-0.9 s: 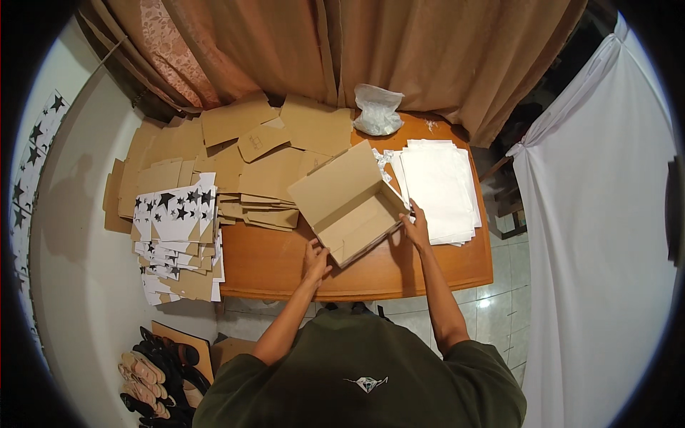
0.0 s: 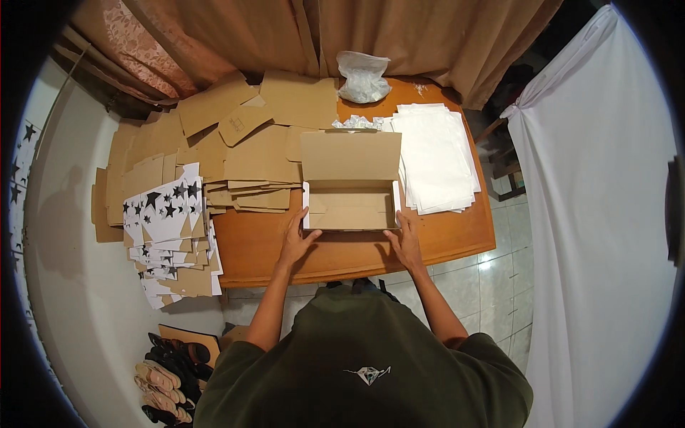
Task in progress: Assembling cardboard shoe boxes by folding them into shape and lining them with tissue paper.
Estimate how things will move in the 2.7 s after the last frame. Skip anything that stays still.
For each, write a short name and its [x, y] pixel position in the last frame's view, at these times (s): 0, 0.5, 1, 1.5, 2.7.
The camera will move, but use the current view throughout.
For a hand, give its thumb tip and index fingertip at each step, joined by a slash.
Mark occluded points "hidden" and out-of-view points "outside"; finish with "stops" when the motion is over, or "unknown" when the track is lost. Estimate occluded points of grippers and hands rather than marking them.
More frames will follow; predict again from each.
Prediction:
left hand: [317, 227]/[307, 207] [310, 227]/[306, 215] [305, 228]/[301, 217] [308, 228]/[303, 215] [427, 187]/[419, 169]
right hand: [387, 230]/[399, 210] [388, 225]/[397, 213] [384, 222]/[391, 210] [384, 221]/[391, 207] [450, 196]/[457, 182]

